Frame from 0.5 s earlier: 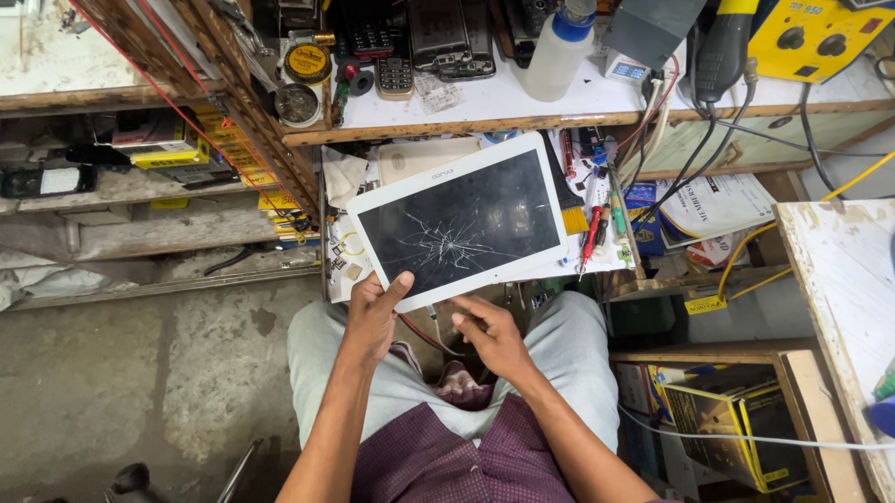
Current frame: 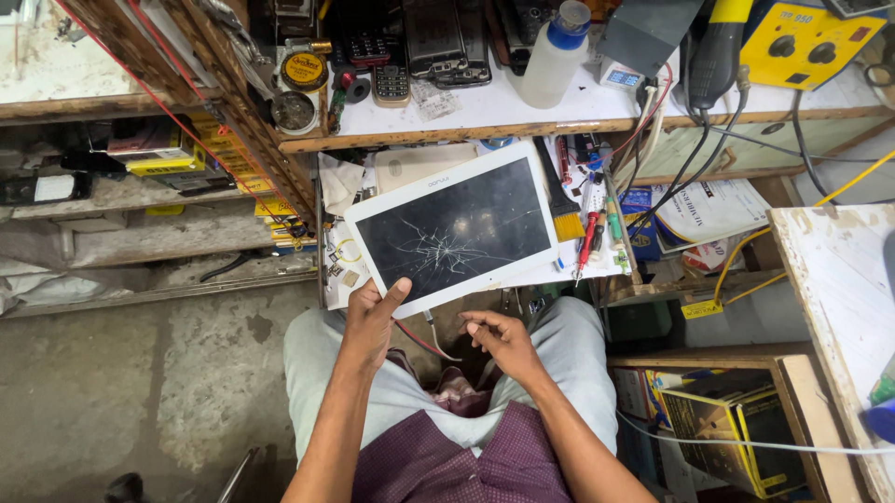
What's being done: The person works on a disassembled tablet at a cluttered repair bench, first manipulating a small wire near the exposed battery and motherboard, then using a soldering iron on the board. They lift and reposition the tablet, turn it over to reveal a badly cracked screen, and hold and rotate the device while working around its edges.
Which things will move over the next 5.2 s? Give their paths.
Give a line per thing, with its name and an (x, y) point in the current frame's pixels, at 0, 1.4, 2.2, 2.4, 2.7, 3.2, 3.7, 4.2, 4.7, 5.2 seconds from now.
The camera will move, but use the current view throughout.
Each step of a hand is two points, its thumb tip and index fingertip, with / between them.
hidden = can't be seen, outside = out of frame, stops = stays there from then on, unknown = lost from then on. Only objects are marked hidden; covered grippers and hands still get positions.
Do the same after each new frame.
right hand: (464, 324)/(454, 310) (462, 325)/(455, 316) (553, 215)/(543, 194) (548, 221)/(539, 199) (546, 224)/(540, 201) (543, 229)/(545, 203) stops

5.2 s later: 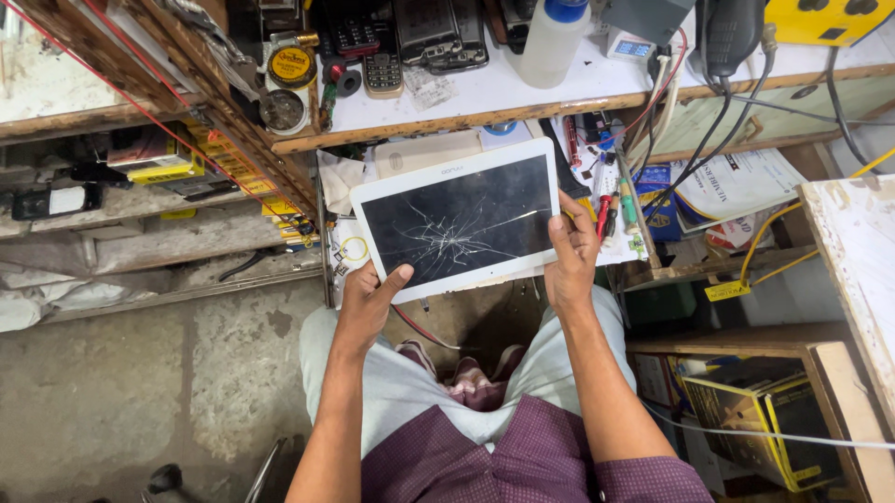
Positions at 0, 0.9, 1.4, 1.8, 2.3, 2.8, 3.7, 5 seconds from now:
white tablet with cracked screen: (456, 221) (456, 220) (456, 220) (453, 223) (452, 223) (456, 217) (414, 369) (423, 386)
left hand: (408, 268)/(415, 256) (409, 267)/(416, 255) (408, 268)/(415, 258) (406, 270)/(413, 260) (405, 269)/(412, 259) (410, 262)/(418, 248) (399, 291)/(422, 286) (370, 242)/(418, 291)
right hand: (555, 220)/(556, 192) (554, 220)/(556, 192) (554, 220)/(556, 193) (552, 221)/(555, 193) (549, 222)/(551, 194) (545, 223)/(557, 189) (506, 454)/(511, 444) (511, 447)/(500, 413)

